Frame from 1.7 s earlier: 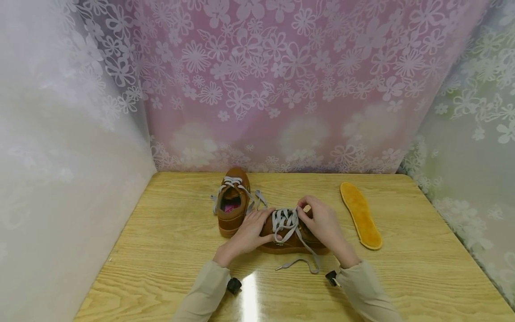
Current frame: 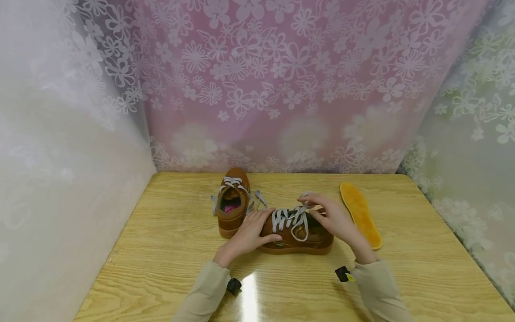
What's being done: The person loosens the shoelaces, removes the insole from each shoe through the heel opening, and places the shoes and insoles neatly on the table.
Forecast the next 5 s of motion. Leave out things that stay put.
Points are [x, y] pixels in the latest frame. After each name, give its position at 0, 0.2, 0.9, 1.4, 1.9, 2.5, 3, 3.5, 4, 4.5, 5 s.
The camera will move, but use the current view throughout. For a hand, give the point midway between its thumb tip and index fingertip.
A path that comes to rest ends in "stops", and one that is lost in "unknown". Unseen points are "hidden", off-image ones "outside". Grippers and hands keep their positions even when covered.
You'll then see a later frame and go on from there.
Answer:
grey shoelace: [294, 221] [293, 220] [292, 220] [291, 219] [291, 225] [291, 225] [291, 225] [290, 228] [287, 230] stops
right hand: [308, 204] [311, 204] [303, 208] [302, 211] [307, 215] [307, 212] [319, 196] [304, 209] [293, 223] [289, 231] [310, 213]

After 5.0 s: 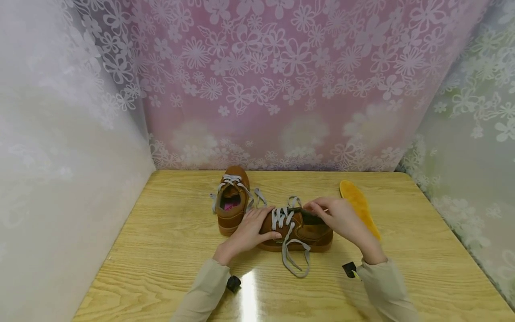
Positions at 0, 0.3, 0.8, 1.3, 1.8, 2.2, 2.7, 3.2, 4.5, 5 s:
orange fleece insole: hidden hidden hidden hidden hidden hidden hidden [313, 225] [317, 219] [326, 216]
right hand: [311, 207] [312, 218] [309, 219] [305, 221] [310, 221] [316, 225] [314, 224] [312, 219] [319, 211] [336, 208]

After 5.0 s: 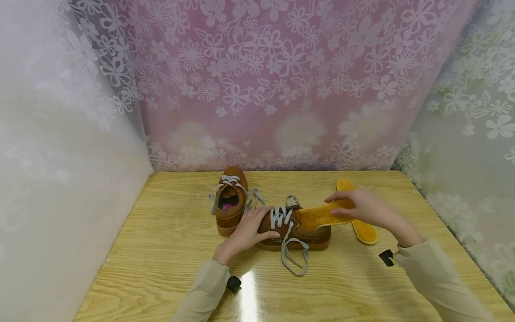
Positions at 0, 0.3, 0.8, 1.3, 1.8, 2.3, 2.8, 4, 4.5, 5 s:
orange fleece insole: [323, 215] [319, 215] [316, 217] [319, 217] [328, 213] [328, 213] [348, 207] [339, 200] [333, 217] [331, 215]
right hand: [332, 206] [322, 209] [313, 229] [328, 221] [322, 227] [330, 219] [346, 209] [342, 198] [333, 213] [333, 220]

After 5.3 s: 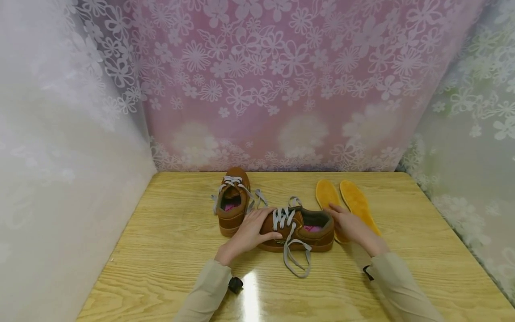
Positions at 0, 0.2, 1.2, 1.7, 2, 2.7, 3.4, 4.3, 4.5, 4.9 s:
brown lace-up shoe: [295, 231] [294, 230] [294, 230] [296, 233] [299, 236] [294, 237] [290, 237] [291, 237] [290, 238] [287, 239]
grey shoelace: [290, 227] [290, 227] [290, 227] [290, 229] [291, 230] [286, 220] stops
left hand: [284, 220] [285, 220] [284, 220] [285, 225] [288, 225] [281, 216] [272, 226] [270, 242] [266, 231] [272, 232]
right hand: [333, 215] [333, 214] [304, 201] [308, 208] [313, 214] [316, 228] [310, 208] unknown

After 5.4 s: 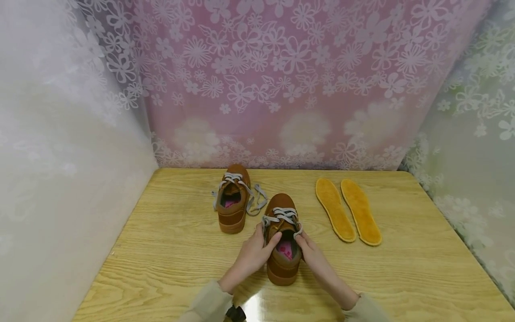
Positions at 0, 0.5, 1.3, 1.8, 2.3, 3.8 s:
brown lace-up shoe: [282, 238] [276, 229] [225, 198] [187, 211] [192, 218] [204, 197]
grey shoelace: [282, 216] [276, 208] [222, 178] [184, 193] [188, 198] [204, 178]
left hand: [276, 225] [269, 220] [215, 193] [178, 206] [183, 208] [199, 185]
right hand: [303, 230] [296, 222] [244, 191] [207, 201] [209, 204] [256, 196]

